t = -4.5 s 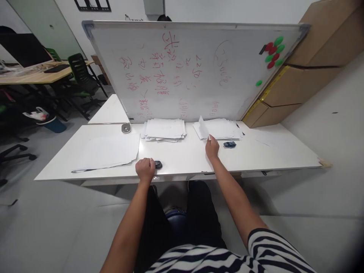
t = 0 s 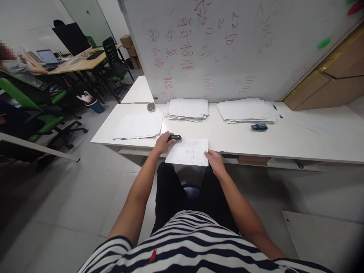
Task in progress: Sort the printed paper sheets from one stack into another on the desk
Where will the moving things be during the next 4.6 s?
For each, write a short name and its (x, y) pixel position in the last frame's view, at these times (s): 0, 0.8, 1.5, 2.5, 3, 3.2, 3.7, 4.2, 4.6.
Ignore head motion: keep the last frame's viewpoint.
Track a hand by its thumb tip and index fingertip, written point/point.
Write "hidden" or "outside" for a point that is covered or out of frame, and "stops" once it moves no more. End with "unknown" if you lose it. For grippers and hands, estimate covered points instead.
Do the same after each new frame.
white paper sheets with printed text: (188, 152) (190, 151) (192, 151) (190, 150) (190, 150) (190, 151) (190, 150) (208, 150) (210, 146)
left hand: (175, 140)/(174, 135) (175, 141)/(175, 135) (176, 121)/(177, 125) (184, 140)/(183, 139) (185, 124)/(183, 129) (187, 128)/(184, 129) (175, 122)/(179, 122) (173, 138)/(171, 136) (176, 141)/(171, 135)
right hand: (204, 152)/(202, 151) (207, 152)/(204, 151) (208, 150)/(205, 150) (206, 151)/(203, 150) (206, 151)/(204, 150) (206, 151)/(204, 151) (205, 152)/(203, 151) (227, 151)/(226, 150) (230, 148)/(229, 146)

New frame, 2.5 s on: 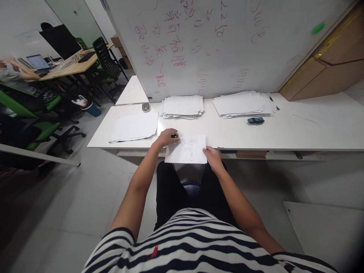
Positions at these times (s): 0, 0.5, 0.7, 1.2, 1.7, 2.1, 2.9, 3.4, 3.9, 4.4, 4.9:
black stapler: (172, 136) (172, 138) (165, 139) (172, 137) (170, 138) (170, 138) (170, 140) (169, 138) (169, 138) (169, 137) (165, 133)
white paper sheets with printed text: (187, 149) (187, 149) (187, 150) (186, 149) (204, 148) (206, 144) (181, 103) (181, 103) (181, 103) (181, 103) hidden
plain white paper sheets: hidden hidden hidden hidden hidden hidden (236, 99) (238, 100) (237, 101) (235, 98) (205, 119)
left hand: (180, 139)/(179, 138) (179, 122)/(178, 128) (182, 127)/(180, 128) (169, 121)/(173, 121) (169, 137)/(167, 136) (172, 140)/(167, 134) (170, 142)/(165, 137) (170, 140)/(165, 136) (170, 140)/(165, 136) (171, 139)/(164, 136) (170, 134)/(173, 128)
right hand: (203, 148)/(200, 148) (203, 148)/(200, 148) (203, 149)/(201, 149) (202, 149)/(200, 149) (223, 148)/(223, 147) (225, 144)/(225, 143) (219, 110)/(226, 104) (226, 110)/(226, 109) (229, 109)/(228, 108) (227, 106)/(225, 106) (226, 126)/(222, 122)

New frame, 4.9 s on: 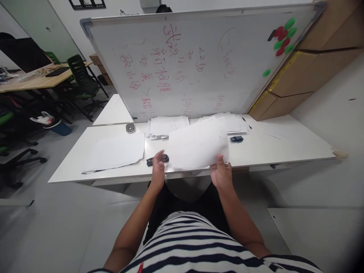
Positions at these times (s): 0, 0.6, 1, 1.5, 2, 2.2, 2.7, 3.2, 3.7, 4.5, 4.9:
plain white paper sheets: (198, 146) (189, 148) (189, 148) (192, 153) (189, 158) (190, 158) (189, 160) (196, 167) (187, 172) (180, 174) (179, 176)
left hand: (162, 161)/(163, 154) (165, 155)/(162, 157) (165, 155)/(161, 158) (176, 161)/(171, 161) (179, 161)/(177, 157) (179, 161)/(177, 158) (179, 162)/(177, 158) (161, 159)/(157, 153) (162, 162)/(159, 158) (163, 147)/(164, 147) (173, 150)/(171, 147)
right hand: (219, 154)/(214, 148) (214, 160)/(211, 155) (213, 160)/(209, 157) (206, 155)/(205, 151) (202, 158)/(201, 156) (201, 158)/(201, 157) (198, 162)/(198, 160) (205, 171)/(206, 170) (198, 175)/(198, 174) (190, 178)/(189, 177) (188, 181)/(187, 181)

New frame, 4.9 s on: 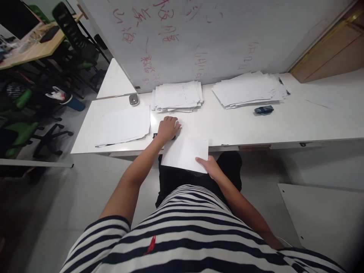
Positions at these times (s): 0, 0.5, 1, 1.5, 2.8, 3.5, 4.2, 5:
plain white paper sheets: (186, 153) (186, 154) (185, 154) (185, 153) (211, 141) (185, 99) (177, 95) (177, 95)
left hand: (180, 125)/(178, 121) (180, 125)/(179, 122) (180, 125)/(178, 122) (180, 125)/(178, 121) (171, 136)/(166, 133) stops
right hand: (196, 158)/(195, 157) (195, 159)/(193, 159) (195, 159)/(193, 159) (196, 159)/(194, 159) (227, 147)/(227, 145) (196, 103)/(197, 101) (214, 96)/(224, 84) (234, 99)/(243, 92)

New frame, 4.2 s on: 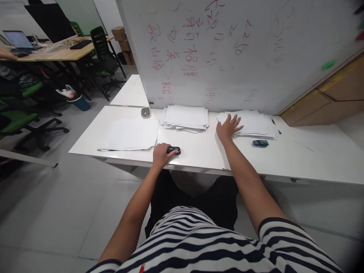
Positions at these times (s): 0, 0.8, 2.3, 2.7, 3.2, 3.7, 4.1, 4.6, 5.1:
plain white paper sheets: (246, 122) (247, 121) (247, 121) (245, 121) (244, 119) (206, 154) (209, 156) (205, 156) (202, 157)
left hand: (176, 151)/(171, 148) (176, 150)/(171, 147) (176, 150)/(171, 147) (176, 150)/(171, 147) (172, 148)/(168, 143) (186, 152)/(187, 148) (185, 152)/(178, 155) (192, 155)/(189, 149) (191, 155)/(189, 153)
right hand: (220, 123)/(229, 115) (236, 128)/(244, 124) (229, 128)/(235, 127) (233, 129)/(232, 127) (244, 132)/(238, 129) (225, 160)/(215, 154) (237, 159)/(228, 151) (214, 160)/(215, 156) (212, 158)/(211, 157)

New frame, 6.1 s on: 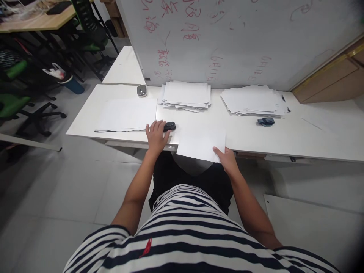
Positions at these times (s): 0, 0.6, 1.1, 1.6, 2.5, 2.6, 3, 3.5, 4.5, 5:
plain white paper sheets: (201, 143) (198, 141) (189, 141) (190, 141) (190, 141) (190, 141) (207, 137) (202, 135) (185, 94) (185, 94)
left hand: (170, 132)/(167, 124) (170, 130)/(165, 126) (171, 132)/(166, 126) (173, 110)/(171, 115) (163, 123)/(163, 120) (164, 130)/(162, 126) (158, 124)/(159, 127) (158, 124)/(159, 127) stops
right hand: (213, 147)/(213, 147) (211, 143)/(211, 142) (201, 144)/(201, 143) (205, 140)/(204, 141) (205, 140)/(203, 139) (206, 139)/(204, 138) (223, 138)/(222, 137) (221, 135)/(222, 138) (221, 98)/(228, 93) (234, 107)/(242, 104)

